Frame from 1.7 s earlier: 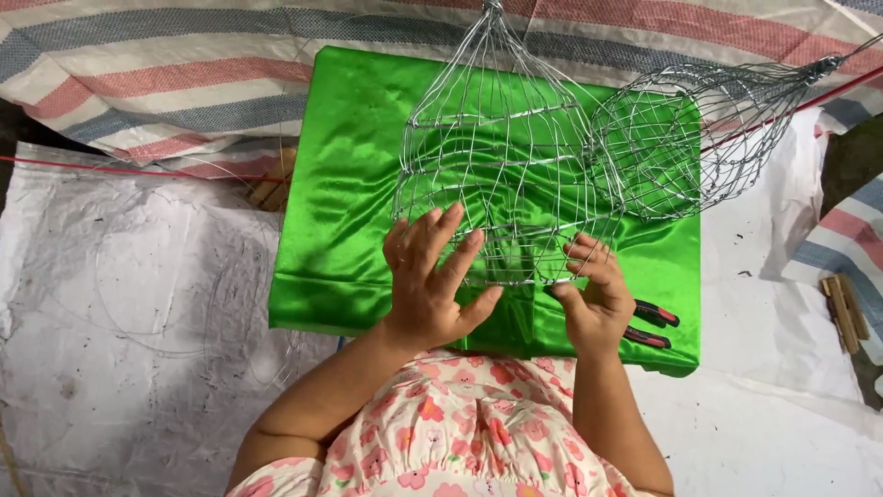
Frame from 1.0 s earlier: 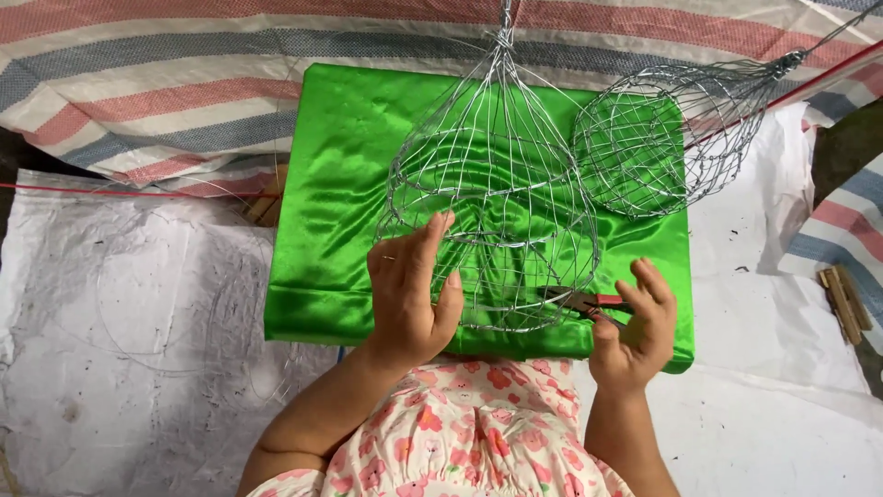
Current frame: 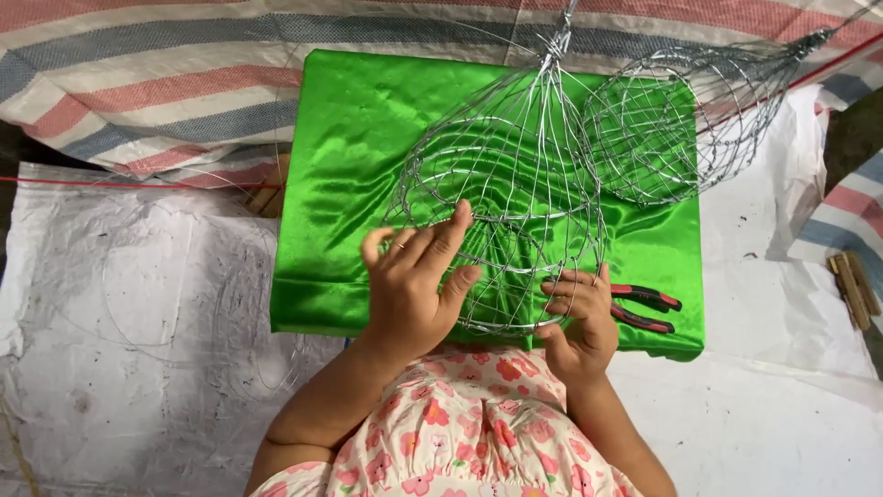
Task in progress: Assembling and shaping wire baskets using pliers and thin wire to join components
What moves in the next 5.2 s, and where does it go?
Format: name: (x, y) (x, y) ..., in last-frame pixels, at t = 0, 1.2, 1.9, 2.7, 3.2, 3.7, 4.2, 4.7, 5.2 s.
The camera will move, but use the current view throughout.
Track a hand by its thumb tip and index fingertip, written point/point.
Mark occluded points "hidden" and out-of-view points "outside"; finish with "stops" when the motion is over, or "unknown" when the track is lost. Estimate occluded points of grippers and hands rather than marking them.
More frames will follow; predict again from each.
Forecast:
teardrop-shaped wire basket: (504, 204) (476, 177) (463, 186) (446, 176) (450, 175) (452, 185) (452, 188) (458, 177) (453, 181)
left hand: (484, 268)/(467, 202) (454, 228)/(402, 157) (472, 245)/(474, 225) (471, 227)/(453, 230) (488, 230)/(475, 169) (479, 258)/(469, 199) (483, 256)/(463, 220) (497, 299)/(495, 226) (502, 284)/(481, 255)
right hand: (535, 331)/(543, 311) (492, 295)/(572, 233) (482, 292)/(527, 257) (470, 287)/(511, 236) (461, 287)/(506, 232) (497, 292)/(524, 235) (501, 295)/(529, 234) (521, 285)/(547, 227) (507, 295)/(533, 237)

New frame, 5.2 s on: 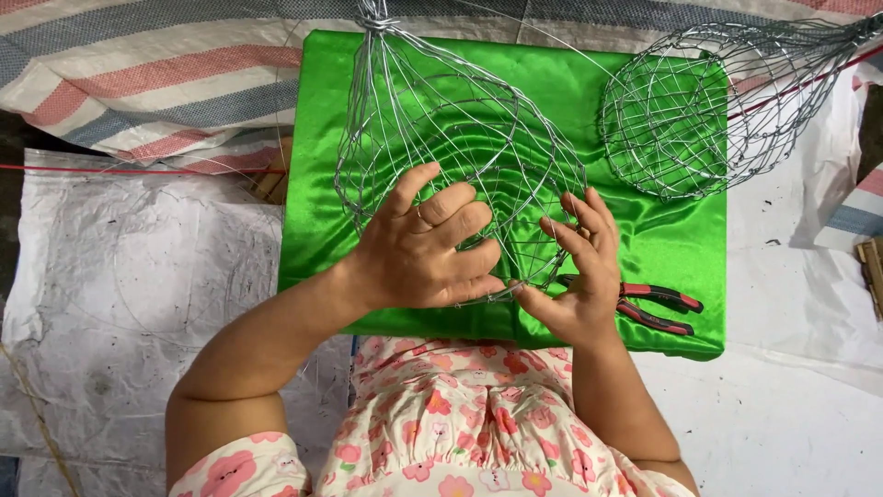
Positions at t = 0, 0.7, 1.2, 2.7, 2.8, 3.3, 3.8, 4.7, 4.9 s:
teardrop-shaped wire basket: (458, 166) (450, 185) (452, 185) (512, 177) (517, 177) (514, 175) (528, 177) (540, 173) (545, 170)
left hand: (507, 271)/(486, 242) (492, 294)/(510, 177) (504, 276)/(487, 193) (518, 258)/(495, 190) (532, 260)/(498, 193) (562, 307)/(555, 204) (580, 265)/(580, 203) (562, 298)/(573, 234) (545, 287)/(560, 234)
right hand: (512, 283)/(540, 225) (497, 303)/(516, 246) (497, 299)/(521, 243) (559, 269)/(595, 238) (559, 266)/(604, 230) (526, 297)/(594, 224) (540, 265)/(605, 220) (568, 261)/(621, 216) (574, 251)/(631, 207)

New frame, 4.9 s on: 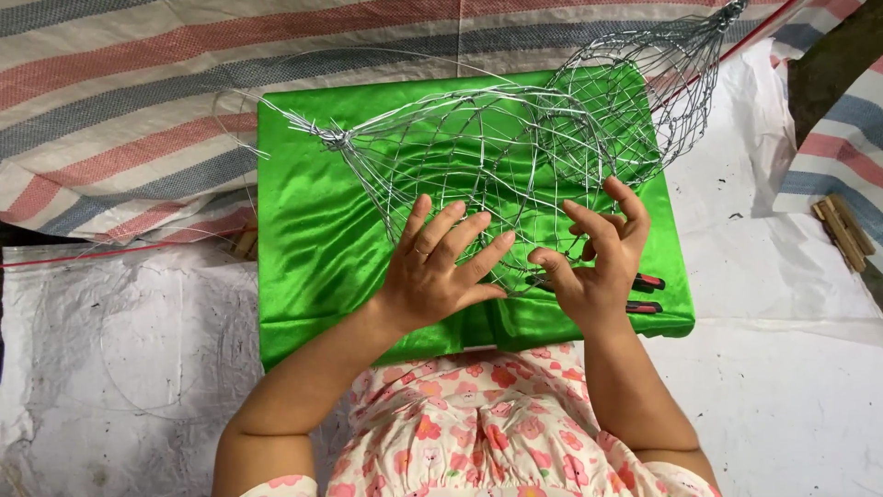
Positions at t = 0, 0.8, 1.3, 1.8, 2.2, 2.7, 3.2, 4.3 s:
left hand: (510, 289)/(509, 236) (526, 271)/(508, 202) (526, 261)/(510, 196) (520, 256)/(496, 154) (519, 242)/(492, 176) (519, 248)/(485, 193) (513, 256)/(494, 198) (513, 258)/(483, 210)
right hand: (526, 250)/(568, 199) (496, 233)/(550, 196) (495, 239)/(533, 204) (498, 237)/(540, 182) (507, 243)/(544, 179) (515, 245)/(534, 193) (511, 223)/(544, 201) (495, 240)/(509, 209)

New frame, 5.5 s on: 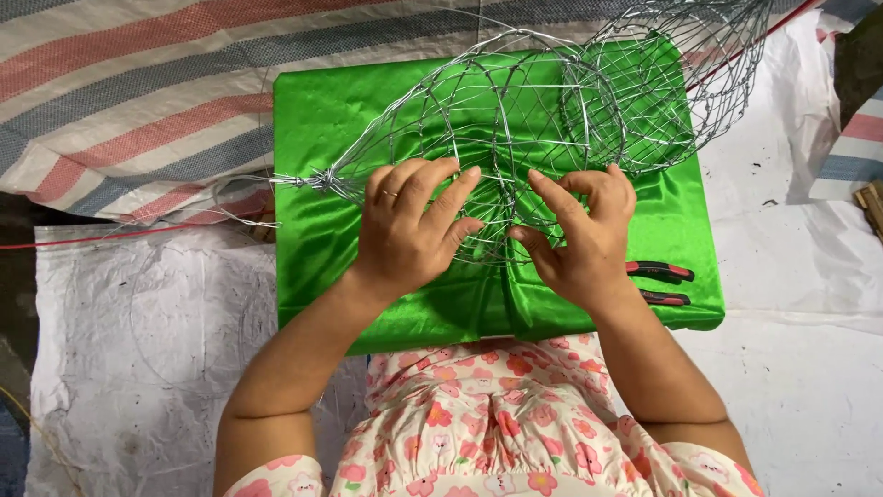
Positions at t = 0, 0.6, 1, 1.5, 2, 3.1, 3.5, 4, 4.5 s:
teardrop-shaped wire basket: (490, 149) (481, 155) (488, 154) (490, 156) (493, 152) (488, 168) (502, 174) (497, 169) (493, 162)
left hand: (486, 227)/(478, 166) (491, 230)/(483, 178) (504, 232)/(490, 181) (507, 247)/(498, 177) (503, 246)/(492, 167) (478, 225)/(473, 188) (527, 250)/(495, 194) (526, 231)/(477, 199) (516, 222)/(471, 201)
right hand: (504, 223)/(531, 173) (489, 230)/(497, 182) (468, 235)/(525, 157) (483, 244)/(503, 155) (484, 233)/(499, 159) (488, 248)/(501, 174) (457, 175)/(435, 139) (428, 159)/(447, 120) (423, 141)/(440, 107)

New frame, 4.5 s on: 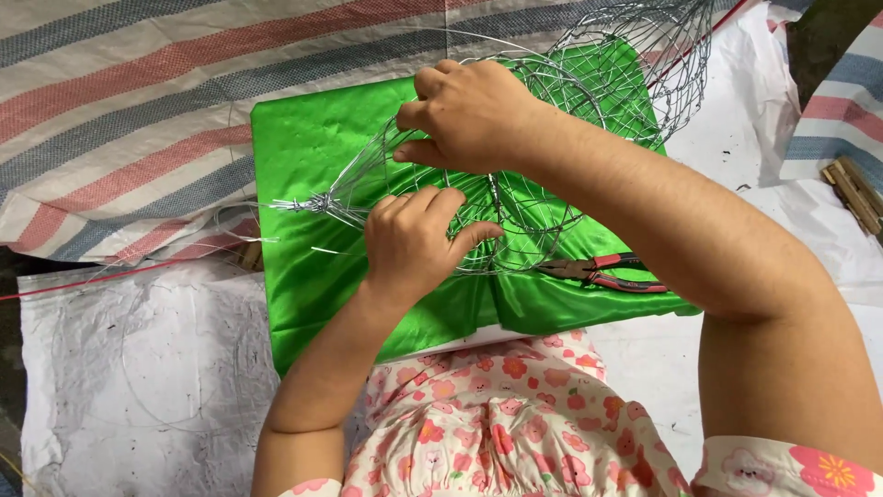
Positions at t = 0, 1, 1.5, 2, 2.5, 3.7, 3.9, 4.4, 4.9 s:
teardrop-shaped wire basket: (472, 168) (463, 162) (471, 167) (466, 171) (463, 171) (452, 154) (444, 166) (434, 191) (442, 191)
left hand: (500, 227)/(454, 210) (414, 191)/(432, 171) (435, 198)/(440, 198) (403, 202)/(429, 205) (390, 198)/(409, 198) (503, 244)/(505, 201) (494, 255)/(501, 213) (475, 237)/(497, 192) (506, 203)/(490, 202)
right hand: (401, 154)/(415, 119) (473, 157)/(472, 122) (540, 176)/(510, 182) (565, 163)/(561, 144) (562, 192)/(548, 186) (500, 232)/(506, 199) (497, 247)/(503, 214) (485, 254)/(503, 210) (479, 254)/(507, 206)

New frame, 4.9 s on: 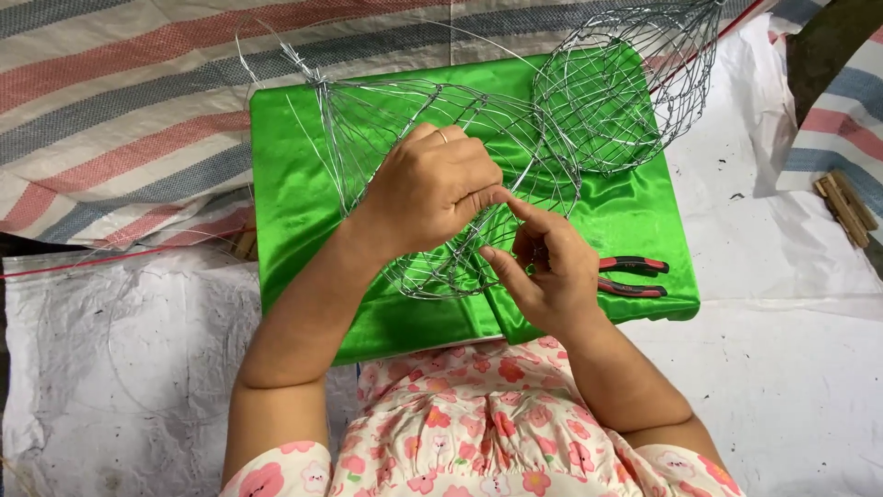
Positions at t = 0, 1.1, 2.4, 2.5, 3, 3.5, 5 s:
teardrop-shaped wire basket: (448, 179) (444, 169) (452, 219) (452, 219) (464, 203) (455, 230) (462, 234)
left hand: (511, 192)/(495, 192) (496, 199)/(435, 187) (357, 267)/(360, 179) (355, 274)/(359, 178) (392, 209)/(373, 156) (412, 159)/(430, 144) (441, 198)/(448, 160)
right hand: (482, 244)/(511, 197) (548, 198)/(567, 170) (550, 255)/(527, 172) (547, 260)/(526, 173) (526, 249)/(543, 221) (520, 258)/(535, 242) (528, 268)/(533, 240)

